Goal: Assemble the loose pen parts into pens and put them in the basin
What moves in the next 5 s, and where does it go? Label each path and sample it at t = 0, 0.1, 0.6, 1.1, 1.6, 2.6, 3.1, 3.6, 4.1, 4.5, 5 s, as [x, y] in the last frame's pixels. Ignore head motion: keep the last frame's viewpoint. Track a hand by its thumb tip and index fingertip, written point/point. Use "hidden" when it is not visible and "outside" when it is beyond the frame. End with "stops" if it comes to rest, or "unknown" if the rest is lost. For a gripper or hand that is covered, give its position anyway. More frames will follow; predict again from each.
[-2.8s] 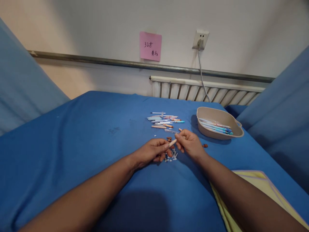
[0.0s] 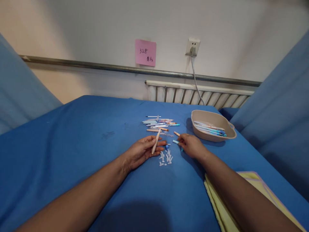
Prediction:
beige pen barrel: [156, 142] [156, 143] [161, 142] [162, 144] [163, 145] [159, 149] [157, 149] [159, 147] [159, 148] [163, 151] [164, 157]
light blue pen upper section: [176, 142] [176, 142] [176, 135] [173, 140] [173, 143] [169, 148] [172, 148] [173, 145] [173, 146] [174, 146] [171, 144]
left hand: [158, 141]/[161, 139] [159, 141]/[161, 139] [162, 144]/[164, 143] [164, 147]/[165, 146] [164, 149]/[166, 148] [166, 151]/[166, 151] [166, 151]/[165, 150] [165, 148]/[163, 148] [165, 148]/[164, 148] [167, 154]/[167, 155] [168, 153]/[169, 159]
right hand: [180, 144]/[178, 142] [180, 144]/[178, 142] [179, 134]/[178, 137] [177, 138]/[177, 141] [173, 142]/[172, 143] [170, 147]/[172, 153] [170, 151]/[169, 150] [169, 150]/[169, 142] [169, 150]/[168, 142] [166, 151]/[169, 149] [163, 151]/[167, 151]

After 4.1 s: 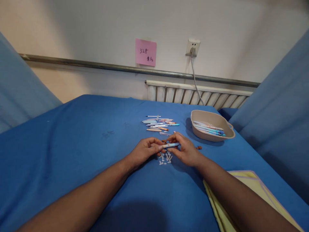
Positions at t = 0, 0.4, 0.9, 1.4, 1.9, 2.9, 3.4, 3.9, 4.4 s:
beige pen barrel: [159, 148] [163, 150] [164, 156] [155, 148] [152, 145] [155, 140] [159, 145] [158, 145] [156, 144]
light blue pen upper section: [172, 145] [174, 145] [171, 143] [163, 133] [160, 132] [160, 135] [167, 140] [166, 140] [164, 139]
brown pen topper: [199, 148] [199, 148] [199, 148] [194, 144] [189, 141] [183, 144] [180, 145] stops
brown pen topper: [164, 141] [164, 141] [164, 141] [164, 141] [164, 141] [172, 135] [176, 132] stops
left hand: [165, 147]/[164, 147] [167, 153]/[167, 154] [168, 152]/[169, 158] [162, 140]/[162, 141] [157, 139]/[160, 138] [160, 140]/[159, 143] [164, 146]/[165, 146] stops
right hand: [169, 149]/[168, 141] [166, 150]/[169, 148] [163, 150]/[167, 150] [197, 146]/[198, 144] [190, 143]/[190, 143] [169, 145]/[166, 145] [179, 132]/[177, 129] [177, 133]/[177, 131] [176, 136]/[176, 134]

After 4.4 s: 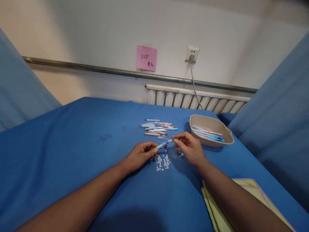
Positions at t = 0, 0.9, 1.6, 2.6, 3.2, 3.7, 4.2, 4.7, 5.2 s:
beige pen barrel: [154, 150] [155, 154] [152, 162] [154, 165] [189, 119] [207, 123] hidden hidden hidden
light blue pen upper section: [163, 144] [164, 151] [165, 148] [167, 152] [197, 115] [217, 123] hidden hidden hidden
brown pen topper: [173, 137] [173, 146] [173, 140] [173, 143] [207, 110] [225, 124] [223, 130] [222, 136] [222, 136]
left hand: [160, 151]/[162, 151] [160, 155]/[162, 159] [163, 153]/[164, 159] [165, 157]/[164, 163] [196, 121]/[193, 121] [212, 125]/[211, 125] [209, 127]/[209, 127] [157, 128]/[156, 127] [151, 138]/[155, 133]
right hand: [175, 141]/[175, 139] [172, 145]/[175, 150] [180, 137]/[171, 141] [174, 141]/[175, 143] [158, 171]/[164, 173] [160, 167]/[165, 167] unknown

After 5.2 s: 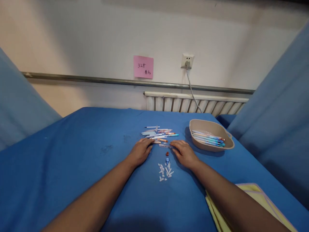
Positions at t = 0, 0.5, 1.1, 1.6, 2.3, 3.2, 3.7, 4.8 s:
beige pen barrel: [155, 142] [154, 148] [153, 152] [149, 143] [153, 149] [159, 152] [158, 158] [152, 150]
white pen refill: hidden hidden hidden [166, 141] [171, 146] [173, 143] [166, 149] [157, 143]
left hand: [153, 146]/[157, 141] [151, 149]/[152, 149] [152, 153]/[153, 152] [152, 142]/[153, 141] [155, 147]/[156, 144] [161, 153]/[162, 152] [161, 156]/[164, 155] [156, 148]/[158, 146]
right hand: [174, 150]/[169, 145] [171, 143]/[167, 141] [158, 140]/[158, 140] [171, 142]/[170, 146] [177, 138]/[175, 142] [179, 136]/[177, 141] [167, 148]/[167, 150] [179, 140]/[180, 142]

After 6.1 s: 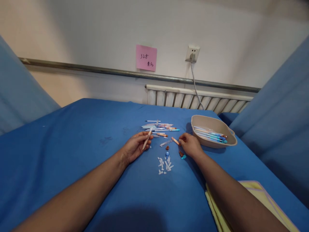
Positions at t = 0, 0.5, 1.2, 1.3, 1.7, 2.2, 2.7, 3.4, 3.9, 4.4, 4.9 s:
beige pen barrel: [146, 141] [149, 142] [153, 150] [154, 151] [154, 143] [159, 148] [158, 151] [156, 151] [158, 151] [156, 150] [153, 149]
white pen refill: [150, 132] [154, 136] [162, 143] [163, 144] [161, 139] hidden hidden hidden hidden hidden hidden
peach pen upper section: [176, 140] [177, 140] [173, 134] [173, 134] [169, 137] [169, 144] [167, 148] [167, 151] [168, 149] hidden hidden
left hand: [150, 137]/[150, 134] [154, 139]/[154, 137] [160, 146]/[162, 146] [161, 147]/[163, 147] [158, 143]/[160, 143] [161, 149]/[163, 148] [162, 152]/[165, 150] [163, 154]/[164, 149] [163, 153]/[164, 149] [162, 150]/[162, 145] [162, 149]/[163, 146]
right hand: [180, 140]/[179, 140] [179, 142]/[178, 139] [175, 136]/[174, 127] [175, 136]/[174, 127] [174, 137]/[171, 137] [168, 144]/[167, 145] [166, 147]/[167, 151] [164, 152]/[166, 156] [165, 148]/[164, 147] [163, 149]/[162, 149] [162, 153]/[162, 153]

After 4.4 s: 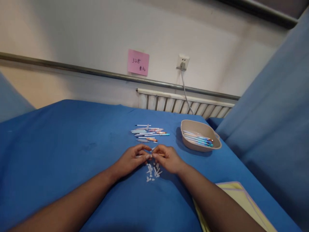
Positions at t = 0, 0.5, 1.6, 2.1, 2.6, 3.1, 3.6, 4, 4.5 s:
translucent gray pen barrel: [142, 140] [142, 140] [142, 140] [142, 140] [140, 148] [135, 141] [141, 146] [142, 149] [147, 152]
white pen refill with dark tip: [144, 137] [144, 137] [144, 137] [144, 137] [143, 139] [161, 134] [158, 140] [162, 141] [163, 141]
left hand: [152, 157]/[153, 152] [152, 156]/[153, 152] [139, 141]/[141, 138] [140, 145]/[144, 140] [141, 149]/[141, 149] [140, 139]/[141, 140] [145, 144]/[146, 145] [146, 147]/[147, 146] [149, 152]/[149, 150]
right hand: [153, 156]/[153, 156] [152, 160]/[152, 160] [185, 132]/[183, 130] [159, 148]/[157, 146] [148, 142]/[149, 140] [161, 138]/[160, 141] [166, 140]/[166, 141] [171, 135]/[169, 138] [171, 135]/[169, 138]

